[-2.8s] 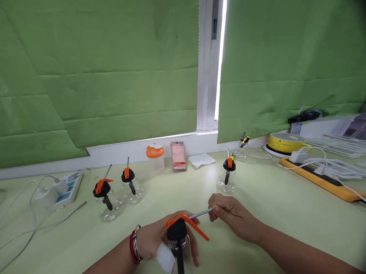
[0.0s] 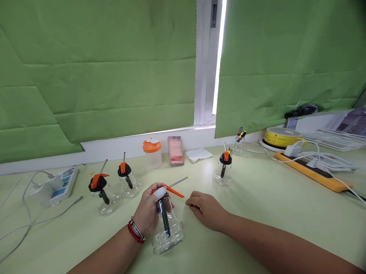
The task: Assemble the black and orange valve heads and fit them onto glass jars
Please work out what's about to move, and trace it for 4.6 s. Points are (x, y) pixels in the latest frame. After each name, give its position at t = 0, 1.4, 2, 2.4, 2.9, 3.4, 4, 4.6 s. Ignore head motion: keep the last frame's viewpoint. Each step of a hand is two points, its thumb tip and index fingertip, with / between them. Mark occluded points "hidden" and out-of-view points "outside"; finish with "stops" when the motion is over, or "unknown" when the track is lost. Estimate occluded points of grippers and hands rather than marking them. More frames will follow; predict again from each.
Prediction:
black and orange valve head: (162, 198) (164, 207) (166, 208) (166, 209) (159, 197) (160, 199) (164, 211) (169, 196)
clear glass jar: (168, 228) (189, 207) (192, 209) (189, 209) (215, 197) (252, 188) (248, 187) (248, 187)
left hand: (168, 188)/(166, 187) (167, 185)/(169, 202) (168, 190)/(169, 203) (170, 186)/(170, 204) (160, 182)/(163, 195) (164, 185)/(165, 197) (164, 187)/(168, 196) (176, 204)/(168, 208)
right hand: (193, 207)/(185, 207) (204, 232)/(194, 210) (206, 227)/(197, 186) (202, 219)/(191, 215) (228, 206)/(223, 191) (246, 198)/(258, 181) (184, 223)/(171, 212) (185, 200)/(184, 200)

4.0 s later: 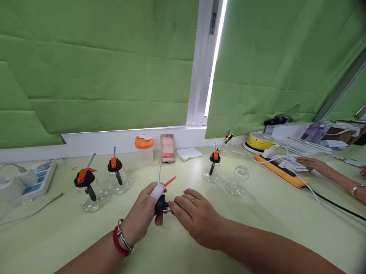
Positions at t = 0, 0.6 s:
black and orange valve head: (161, 204) (165, 191)
left hand: (162, 181)/(164, 190) (171, 197)/(163, 201)
right hand: (179, 214)/(168, 204) (180, 194)/(178, 194)

